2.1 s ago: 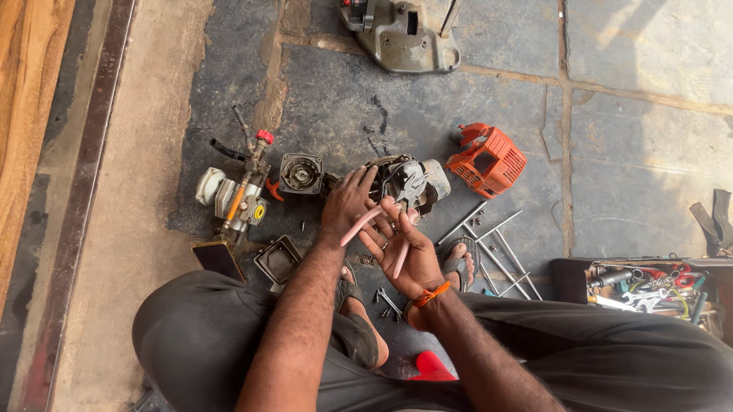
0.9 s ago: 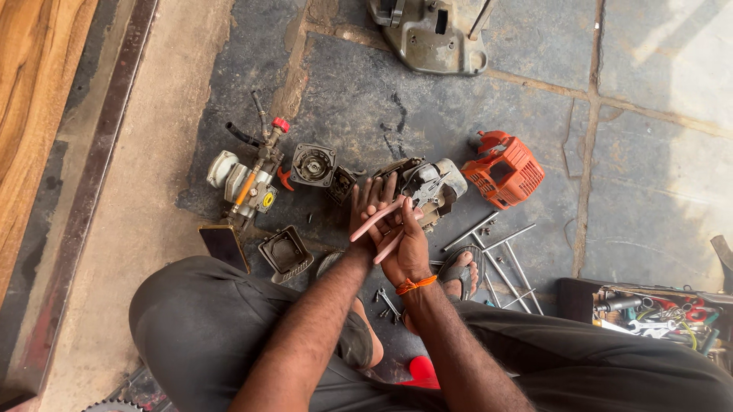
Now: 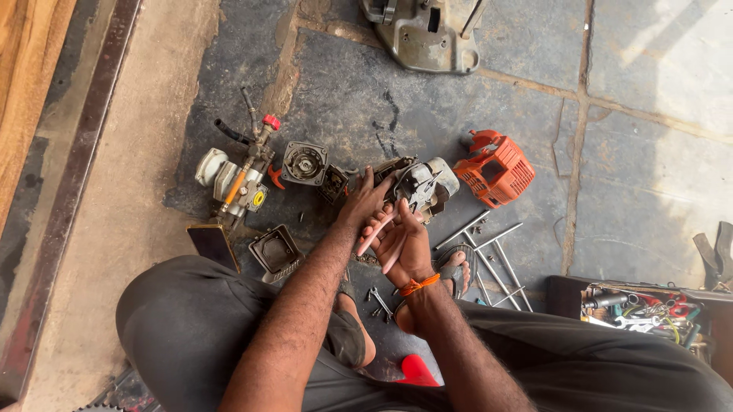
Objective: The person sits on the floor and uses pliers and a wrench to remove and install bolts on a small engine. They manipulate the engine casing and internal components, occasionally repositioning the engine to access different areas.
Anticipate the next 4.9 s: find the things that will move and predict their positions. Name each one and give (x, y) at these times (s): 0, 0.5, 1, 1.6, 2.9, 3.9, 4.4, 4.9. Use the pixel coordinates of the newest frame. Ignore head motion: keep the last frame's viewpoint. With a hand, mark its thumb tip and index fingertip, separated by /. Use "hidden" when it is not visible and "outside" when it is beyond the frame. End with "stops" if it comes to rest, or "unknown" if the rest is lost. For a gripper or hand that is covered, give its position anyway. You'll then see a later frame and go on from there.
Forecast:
pink-handled pliers: (397, 216) (436, 235) (479, 226) (478, 245) (479, 220) (478, 148) (495, 161) (498, 218)
L-shaped hex wrench: hidden hidden (445, 175) (445, 175) (452, 182) (447, 180) (454, 159) (454, 159)
left hand: (400, 200)/(404, 160) (400, 221)/(391, 172) (402, 220)/(393, 173) (440, 210)/(413, 148) (442, 191)/(429, 153) (432, 207)/(427, 169) (434, 203)/(428, 165) (440, 204)/(418, 142)
right hand: (406, 200)/(389, 211) (433, 223)/(425, 240) (479, 223)/(477, 247) (477, 257)/(474, 238) (477, 227)/(487, 212) (487, 149)/(468, 134) (510, 166)/(512, 161) (499, 224)/(481, 217)

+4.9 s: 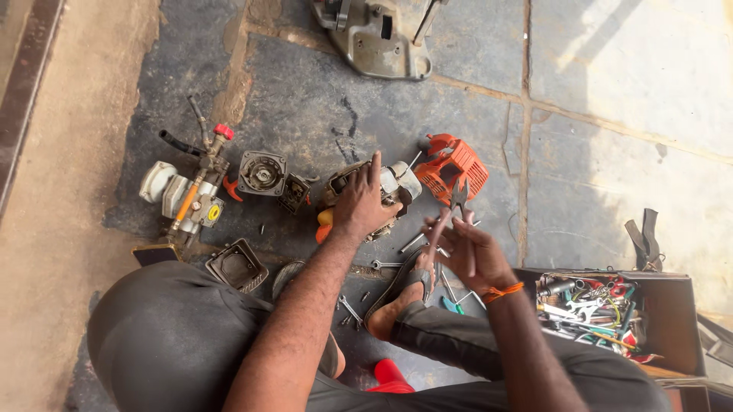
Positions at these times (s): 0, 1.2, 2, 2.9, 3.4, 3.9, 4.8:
pink-handled pliers: (455, 220) (390, 196) (392, 195) (442, 226) (452, 260) stops
L-shaped hex wrench: (410, 164) (414, 162) (412, 162) (396, 159) (397, 165) (399, 171) (406, 175)
left hand: (400, 208)/(375, 149) (381, 197)/(368, 166) (390, 199)/(368, 165) (398, 196)/(363, 144) (379, 198)/(391, 152) (372, 206)/(394, 151) (379, 185)/(390, 169)
right hand: (456, 224)/(439, 219) (403, 194)/(383, 180) (401, 194)/(385, 201) (447, 237)/(428, 232) (421, 224)/(442, 186) (395, 214)/(395, 166) (391, 215)/(411, 164)

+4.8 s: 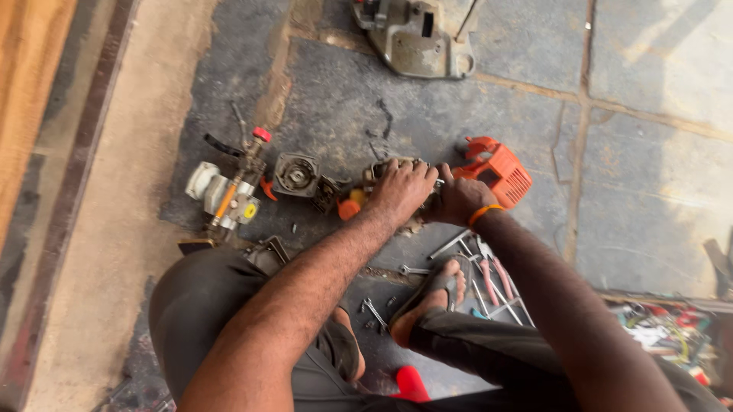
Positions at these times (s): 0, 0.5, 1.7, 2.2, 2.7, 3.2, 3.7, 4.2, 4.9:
small engine with orange fuel cap: (395, 195) (404, 186) (418, 185) (416, 187) (415, 192) (413, 191) (411, 190) (407, 198) (400, 198)
L-shaped hex wrench: (440, 181) hidden hidden (462, 201) (475, 216) (474, 216) (473, 205) (473, 192) (453, 180)
left hand: (412, 189)/(424, 173) (444, 186)/(435, 174) (398, 159)/(352, 158) (469, 173)/(451, 172) (459, 177)/(450, 178) (457, 180)/(446, 179) (454, 178)/(447, 180) (438, 171)/(428, 176) (436, 173)/(430, 180)
right hand: (422, 221)/(446, 168) (422, 209)/(453, 175) (436, 183)/(454, 187) (438, 204)/(453, 214) (459, 235)/(474, 213) (470, 239)/(475, 188) (494, 230)/(488, 204) (490, 187)/(479, 213) (457, 171)/(477, 176)

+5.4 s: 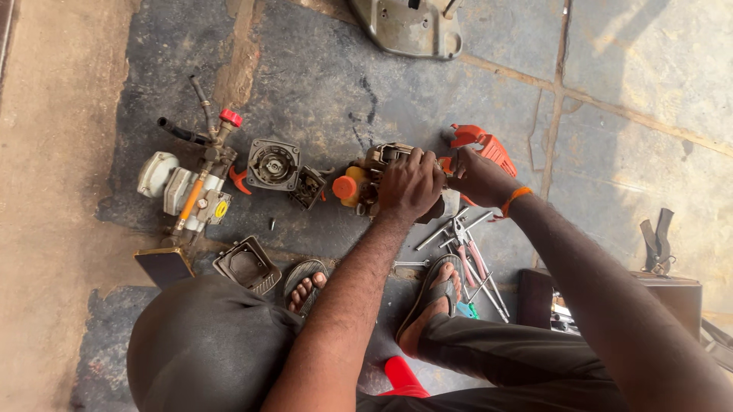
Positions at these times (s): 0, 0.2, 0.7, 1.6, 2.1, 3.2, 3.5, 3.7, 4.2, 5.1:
left hand: (434, 165)/(427, 167) (421, 157)/(414, 156) (418, 155)/(413, 163) (412, 150)/(394, 157) (421, 156)/(403, 161) (412, 161)/(397, 155) (413, 161)/(396, 154) (414, 165)/(395, 160) (410, 169)/(395, 172) (421, 164)/(404, 167)
right hand: (442, 183)/(456, 166) (442, 191)/(453, 172) (445, 195)/(430, 173) (430, 154)/(433, 167) (430, 152)/(440, 172) (419, 211)/(430, 201) (424, 217)/(434, 205) (427, 218)/(436, 198) (464, 190)/(444, 184) (450, 185)/(449, 183)

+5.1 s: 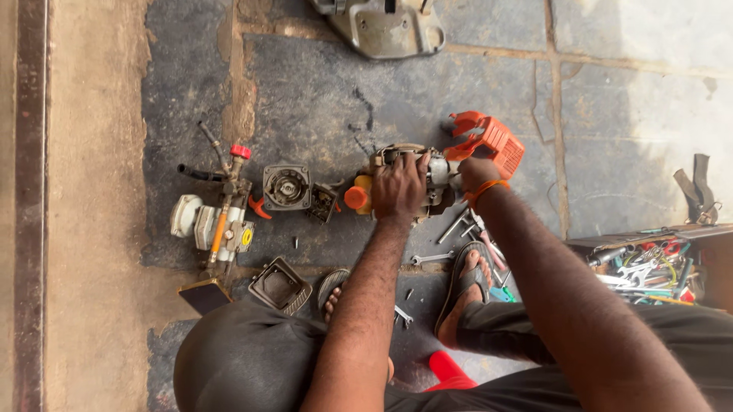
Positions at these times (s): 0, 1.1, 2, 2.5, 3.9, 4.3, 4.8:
left hand: (425, 158)/(409, 164) (418, 160)/(405, 170) (411, 153)/(405, 149) (409, 154)/(401, 146) (423, 157)/(407, 159) (425, 159)/(413, 166) (425, 154)/(407, 150)
right hand: (457, 173)/(457, 171) (447, 169)/(438, 157) (442, 159)/(443, 180) (423, 180)/(425, 191) (459, 158)/(450, 160) (445, 171)/(444, 167) (454, 177)/(431, 169)

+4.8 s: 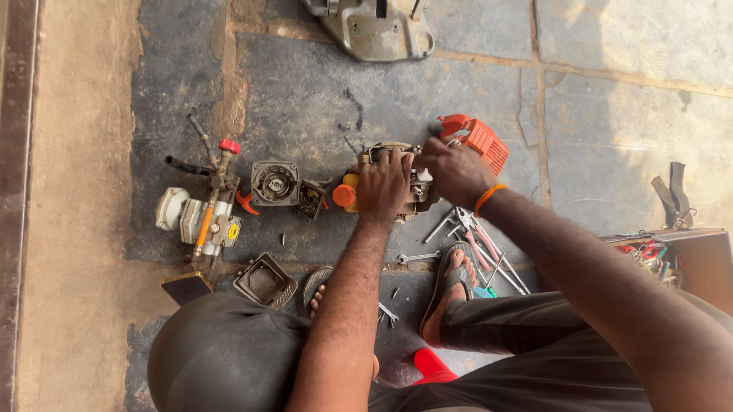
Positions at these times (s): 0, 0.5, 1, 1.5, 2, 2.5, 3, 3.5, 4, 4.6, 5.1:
small engine with orange fuel cap: (392, 183) (393, 179) (396, 181) (394, 181) (395, 181) (394, 180) (393, 180) (394, 182) (394, 185) (398, 182) (428, 188)
L-shaped hex wrench: hidden hidden (444, 165) (441, 171) (442, 170) (441, 170) (437, 213) (434, 248) (423, 245) (409, 242) (416, 237)
left hand: (411, 154)/(395, 151) (410, 154)/(396, 154) (412, 155)/(398, 155) (411, 155)/(397, 154) (411, 155)/(397, 155) (410, 155)/(396, 151) (410, 155)/(396, 151) (406, 157)/(392, 156) (394, 163)/(384, 157) (405, 149)/(382, 129) (424, 208)/(424, 202)
right hand: (440, 177)/(417, 169) (433, 162)/(449, 186) (460, 165)/(446, 156) (443, 159)/(444, 165) (446, 152)/(450, 183) (456, 176)/(439, 164) (443, 180)/(453, 178) (443, 234)/(444, 232) (432, 248)/(433, 245) (409, 233)/(407, 231) (448, 194)/(431, 188)

